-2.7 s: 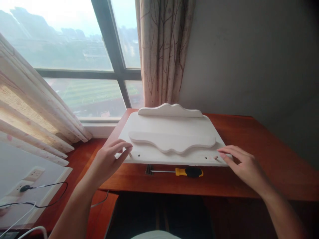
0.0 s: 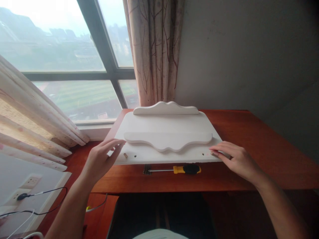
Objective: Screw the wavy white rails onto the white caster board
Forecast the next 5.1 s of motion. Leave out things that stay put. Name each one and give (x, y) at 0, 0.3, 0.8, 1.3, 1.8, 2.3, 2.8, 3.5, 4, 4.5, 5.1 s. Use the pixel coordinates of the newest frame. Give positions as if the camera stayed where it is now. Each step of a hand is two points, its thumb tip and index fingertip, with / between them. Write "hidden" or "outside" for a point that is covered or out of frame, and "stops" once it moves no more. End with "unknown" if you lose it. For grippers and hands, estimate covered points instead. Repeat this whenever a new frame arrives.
wavy white rail: (168, 140) (168, 140) (168, 140) (168, 140) (168, 138) (168, 133) (168, 128) (169, 135) (171, 146) stops
left hand: (121, 147)/(124, 145) (122, 145)/(124, 143) (128, 141)/(129, 136) (131, 141)/(131, 138) (131, 138)/(131, 135) (131, 134)/(132, 131) (132, 132)/(134, 127) (127, 138)/(128, 134) (124, 150)/(125, 144) (123, 154)/(123, 147) (125, 151)/(125, 145)
right hand: (215, 152)/(209, 151) (217, 148)/(210, 144) (209, 142)/(207, 138) (206, 142)/(203, 136) (206, 137)/(203, 134) (205, 132)/(202, 129) (205, 130)/(202, 127) (211, 135)/(208, 132) (218, 147)/(215, 142) (221, 150)/(218, 144) (221, 150)/(218, 145)

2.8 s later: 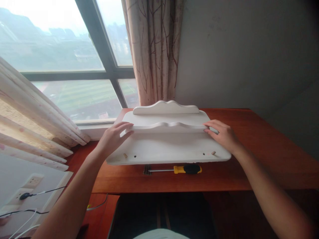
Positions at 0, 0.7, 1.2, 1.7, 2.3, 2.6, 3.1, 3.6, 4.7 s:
wavy white rail: (168, 127) (169, 135) (171, 146) (171, 149) (172, 147) (171, 146) stops
left hand: (132, 132)/(134, 127) (127, 138)/(128, 134) (124, 150)/(125, 144) (123, 154)/(123, 147) (124, 152)/(125, 145) (124, 151)/(124, 144) (125, 144)/(128, 142) (125, 145)/(127, 142) (124, 148)/(124, 142)
right hand: (206, 130)/(203, 126) (212, 135)/(209, 131) (220, 146)/(217, 142) (222, 149)/(219, 144) (223, 149)/(219, 144) (221, 148)/(218, 142) (211, 140)/(208, 139) (214, 142)/(211, 139) (215, 143)/(213, 139)

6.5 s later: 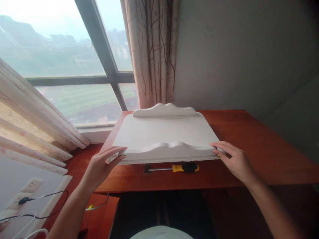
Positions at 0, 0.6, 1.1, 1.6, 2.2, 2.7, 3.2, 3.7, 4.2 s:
left hand: (125, 157)/(126, 150) (125, 156)/(127, 150) (116, 150)/(118, 147) (116, 141)/(117, 140) (120, 140)/(121, 138) (121, 141)/(121, 139) (118, 135)/(118, 133) (122, 132)/(122, 132) (121, 131)/(124, 136)
right hand: (214, 150)/(209, 147) (214, 151)/(209, 146) (226, 145)/(222, 140) (201, 115)/(194, 112) (198, 113)/(190, 108) (198, 114)/(191, 108) (200, 116)/(198, 111) (209, 125)/(208, 124) (209, 127)/(206, 130)

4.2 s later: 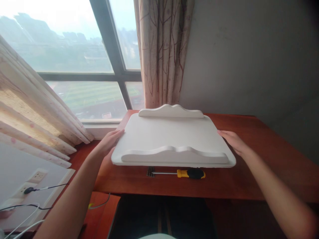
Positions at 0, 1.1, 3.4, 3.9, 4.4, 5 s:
white caster board: (172, 133) (172, 133) (173, 116) (174, 121) (175, 126) (172, 129)
wavy white rail: (175, 155) (175, 154) (176, 89) (175, 120) (174, 153) (171, 156)
wavy white rail: (171, 112) (171, 112) (172, 143) hidden hidden hidden
left hand: (126, 130)/(128, 135) (128, 131)/(130, 135) (129, 118)/(128, 119) unknown
right hand: (217, 131)/(214, 134) (216, 133)/(213, 136) (217, 120)/(216, 116) unknown

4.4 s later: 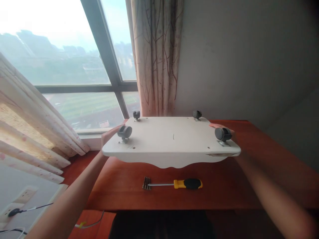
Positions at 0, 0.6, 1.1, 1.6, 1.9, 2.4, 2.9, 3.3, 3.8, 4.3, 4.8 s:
wavy white rail: (171, 162) (169, 166) (169, 169) stops
left hand: (124, 135)/(124, 128) (126, 136)/(126, 129) (124, 138)/(123, 129) (119, 138)/(123, 138) (120, 138)/(124, 139) (119, 137)/(123, 139) (119, 138)/(125, 139) (115, 169)/(114, 171) (147, 191)/(149, 184) (151, 187)/(152, 184) (150, 187)/(151, 182)
right hand: (213, 134)/(210, 126) (213, 136)/(207, 128) (216, 137)/(210, 129) (217, 135)/(215, 141) (216, 135)/(216, 141) (215, 135)/(215, 140) (217, 135)/(213, 139) (240, 152)/(234, 148) (192, 190)/(184, 182) (200, 181)/(194, 175) (195, 190)/(190, 180)

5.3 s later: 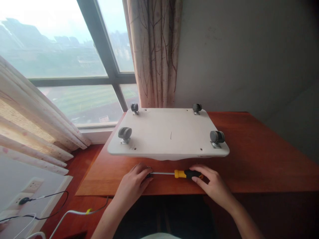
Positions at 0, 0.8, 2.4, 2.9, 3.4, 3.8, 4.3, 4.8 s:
yellow and black screwdriver: (180, 174) (190, 174) (223, 168) (225, 171) (228, 126) (222, 119) (222, 119) (218, 124)
dark metal screw: hidden hidden (175, 168) (174, 167) (199, 148) (207, 147) (203, 147) (202, 147)
left hand: (149, 176)/(152, 172) (156, 174)/(159, 173) (174, 170)/(176, 170) (175, 169)/(176, 170) (200, 149)/(201, 149) (207, 148)/(208, 147) (203, 146)/(206, 147) (201, 147)/(203, 147)
right hand: (194, 176)/(190, 170) (207, 172)/(202, 169) (249, 169)/(239, 163) (254, 169)/(245, 164) (236, 104)/(235, 95) (223, 96)/(222, 89) (225, 96)/(225, 90) (222, 104)/(220, 99)

